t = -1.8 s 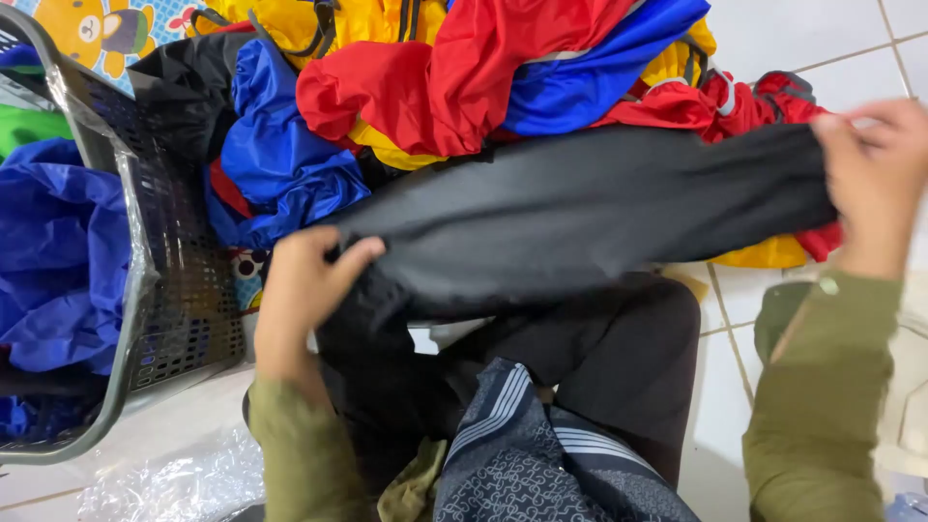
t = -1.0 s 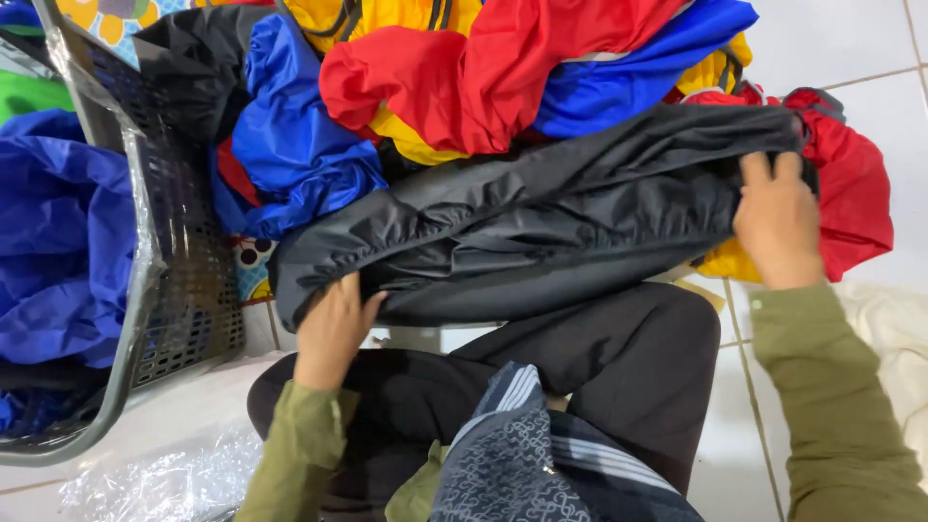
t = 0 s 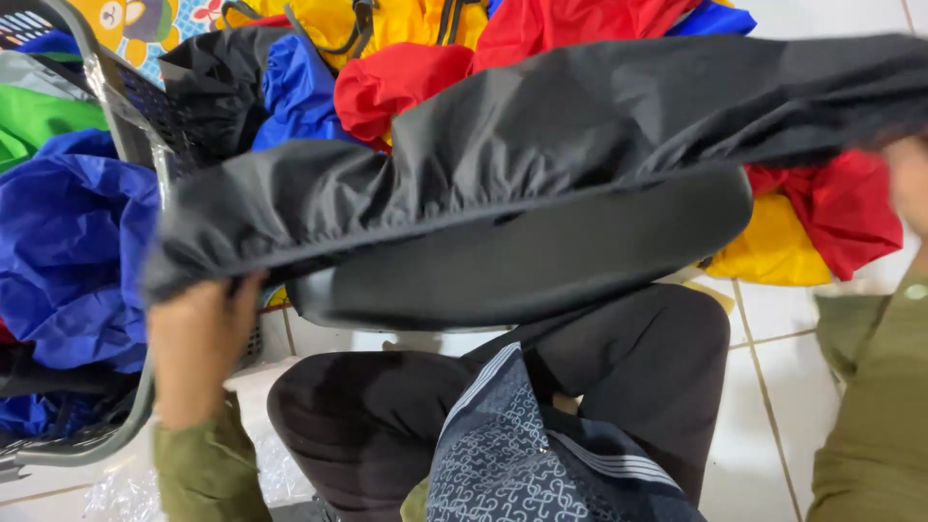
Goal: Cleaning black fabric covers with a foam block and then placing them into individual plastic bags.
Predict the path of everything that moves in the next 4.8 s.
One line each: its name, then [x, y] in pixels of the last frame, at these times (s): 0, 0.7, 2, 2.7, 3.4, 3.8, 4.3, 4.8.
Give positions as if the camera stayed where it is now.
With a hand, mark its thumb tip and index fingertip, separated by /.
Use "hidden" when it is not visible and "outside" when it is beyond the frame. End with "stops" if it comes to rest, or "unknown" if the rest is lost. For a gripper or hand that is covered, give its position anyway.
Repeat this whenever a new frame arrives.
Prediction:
black fabric seat cover: [522, 145] [534, 230] [522, 238] [502, 244] [492, 248] [506, 241] [518, 238] [519, 241]
yellow foam block: [712, 296] [712, 296] [702, 298] [716, 165] [690, 186] [732, 149] [725, 152] [704, 131]
left hand: [262, 271]/[232, 255] [460, 337]/[462, 312] [639, 275]/[661, 240] [629, 274]/[654, 248] [635, 278]/[653, 254] [636, 277]/[658, 252] [618, 289]/[646, 265] [583, 305]/[590, 266]

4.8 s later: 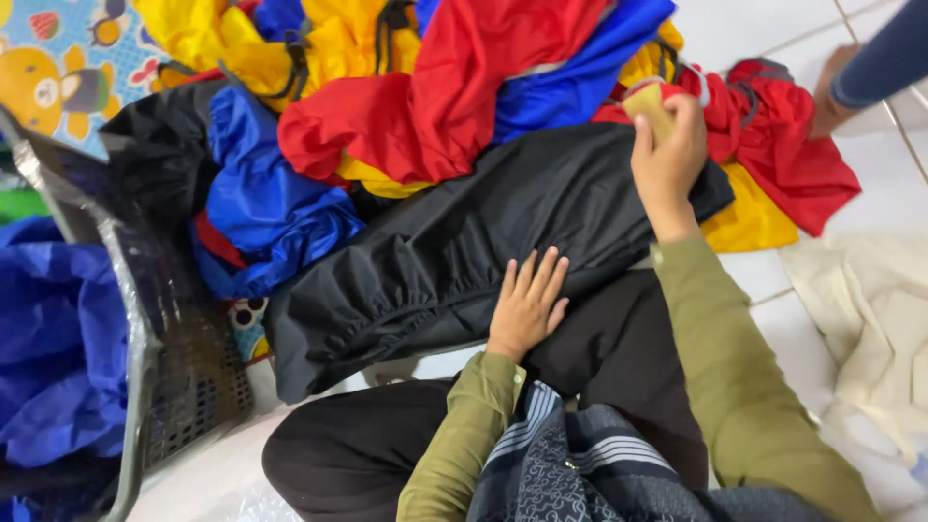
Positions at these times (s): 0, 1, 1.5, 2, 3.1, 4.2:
black fabric seat cover: [493, 246] [492, 249] [488, 247] [496, 246] [496, 235] [467, 254]
yellow foam block: [648, 112] [571, 121] [504, 153] [469, 181] [413, 293] [353, 289]
left hand: [567, 299]/[567, 260] [557, 311]/[563, 272] [488, 352]/[474, 299] [493, 353]/[478, 302] [451, 333]/[432, 298] [442, 353]/[410, 327]
right hand: [630, 130]/[650, 117] [565, 135]/[582, 123] [506, 169]/[520, 167] [481, 195]/[486, 183] [413, 290]/[428, 275] [359, 295]/[366, 283]

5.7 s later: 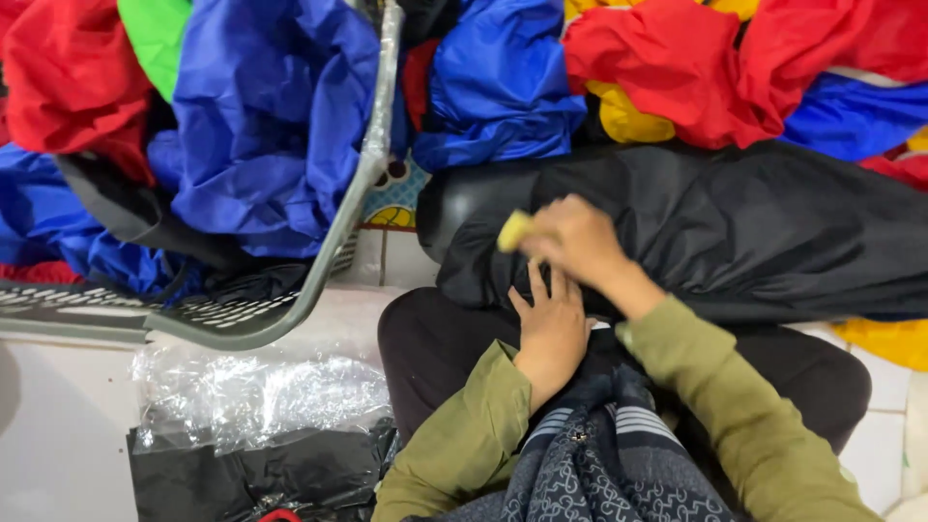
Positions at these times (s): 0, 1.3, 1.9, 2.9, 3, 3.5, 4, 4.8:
black fabric seat cover: [696, 239] [755, 254] [785, 257] [777, 243] [774, 245] [763, 254] [725, 248] [685, 236]
yellow foam block: [516, 232] [547, 329] [750, 275] [582, 204] [557, 251] outside outside [783, 256]
left hand: [591, 323]/[569, 280] [565, 270]/[528, 217] [719, 296]/[718, 258] [668, 288]/[675, 251] [670, 290]/[676, 253] [705, 300]/[695, 253] [801, 343]/[835, 300] [734, 295]/[758, 267]
right hand: [527, 238]/[543, 226] [559, 333]/[556, 313] [742, 279]/[759, 267] [591, 221]/[600, 206] [569, 250]/[570, 232] outside [889, 312]/outside [736, 272]/[749, 257]

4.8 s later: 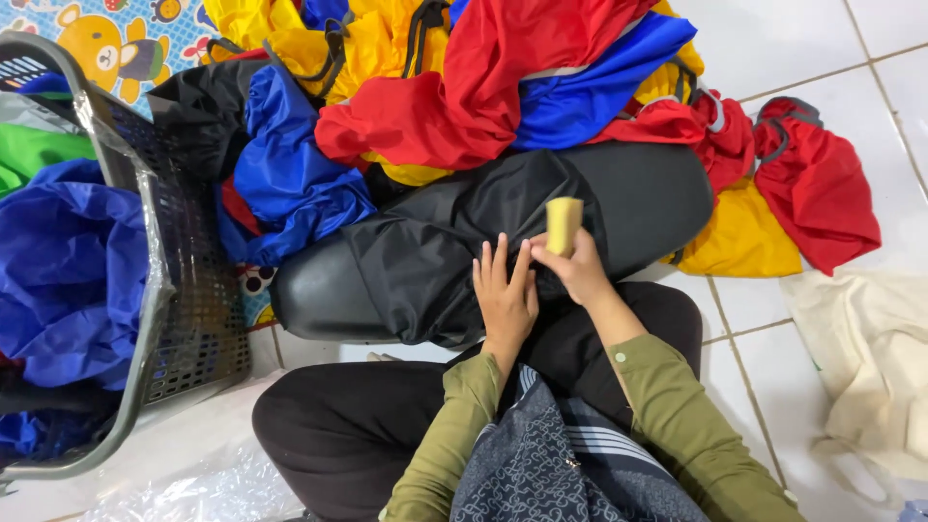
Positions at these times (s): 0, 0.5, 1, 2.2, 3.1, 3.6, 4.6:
black fabric seat cover: [471, 239] [474, 243] [461, 245] [481, 241] [476, 235] [499, 236] [481, 244]
yellow foam block: [563, 225] [543, 229] [526, 214] [586, 167] [448, 259] [388, 216] [596, 178]
left hand: [530, 272]/[526, 244] [553, 280]/[511, 248] [551, 278]/[509, 243] [552, 277]/[513, 242] [541, 306]/[517, 286] [537, 313]/[517, 270] [541, 316]/[516, 273]
right hand: [532, 252]/[540, 236] [552, 232]/[568, 223] [530, 223]/[552, 217] [572, 174]/[600, 180] [451, 267]/[459, 254] [395, 234]/[412, 221] [592, 185]/[615, 187]

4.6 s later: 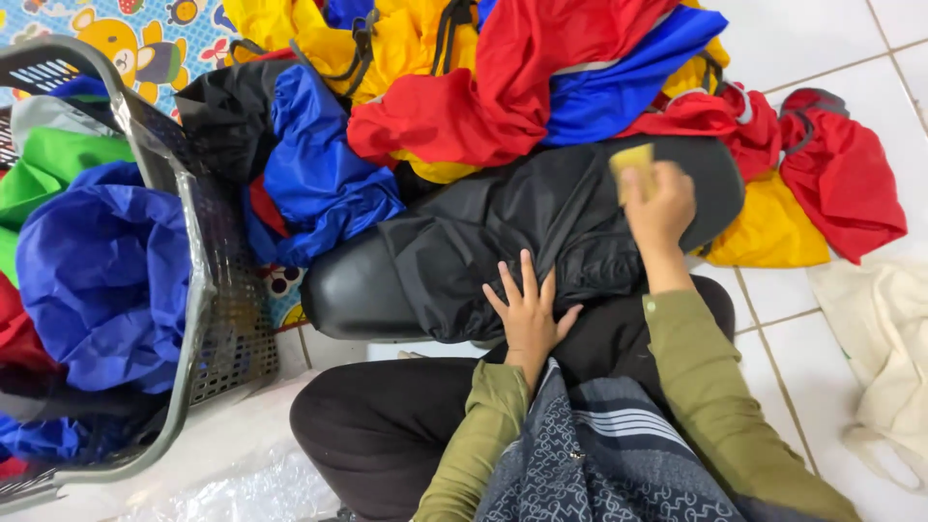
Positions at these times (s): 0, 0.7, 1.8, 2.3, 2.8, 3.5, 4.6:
black fabric seat cover: [515, 239] [515, 242] [494, 251] [475, 259] stops
yellow foam block: [632, 171] [681, 167] [681, 167] [681, 167] [677, 163] [520, 168] [511, 263]
left hand: [576, 310]/[552, 267] [587, 302]/[582, 265] [515, 301]/[524, 290] [513, 296]/[507, 268] [559, 278]/[519, 243] [555, 280]/[508, 249] [459, 311]/[405, 312]
right hand: [626, 179]/[650, 181] [616, 258]/[665, 232] [560, 296]/[553, 275] [539, 326]/[521, 292] [682, 168]/[709, 152] [524, 178]/[527, 166] [505, 278]/[517, 252]

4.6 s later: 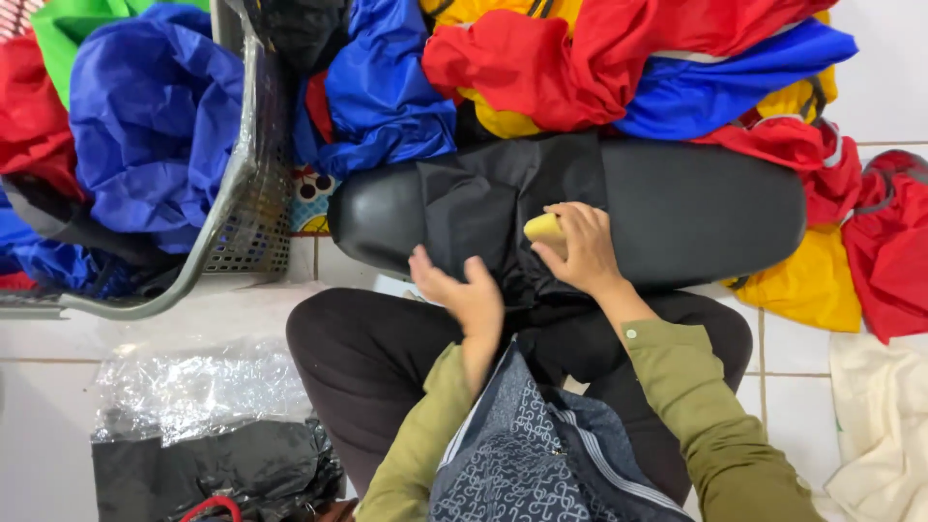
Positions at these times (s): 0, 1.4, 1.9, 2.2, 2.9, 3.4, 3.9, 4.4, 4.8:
black fabric seat cover: [510, 215] [577, 213] [566, 216] [566, 214] [568, 218] [566, 211] [564, 208] [555, 204] [559, 202]
yellow foam block: [544, 229] [547, 207] [516, 204] [547, 141] [560, 193] [562, 194] [628, 131] [554, 119] [650, 158]
left hand: [476, 262]/[424, 247] [613, 281]/[603, 256] [606, 276]/[596, 261] [602, 290]/[604, 245] [537, 278]/[531, 263] [554, 287]/[555, 240] [561, 270]/[563, 255] [557, 268]/[560, 254] [579, 286]/[561, 254]
right hand: [531, 243]/[551, 221] [558, 213]/[567, 202] [519, 208]/[540, 197] [543, 156]/[568, 153] [558, 202]/[581, 195] [558, 201]/[579, 200] [611, 150]/[634, 144] [550, 142]/[575, 139] [634, 174]/[660, 186]

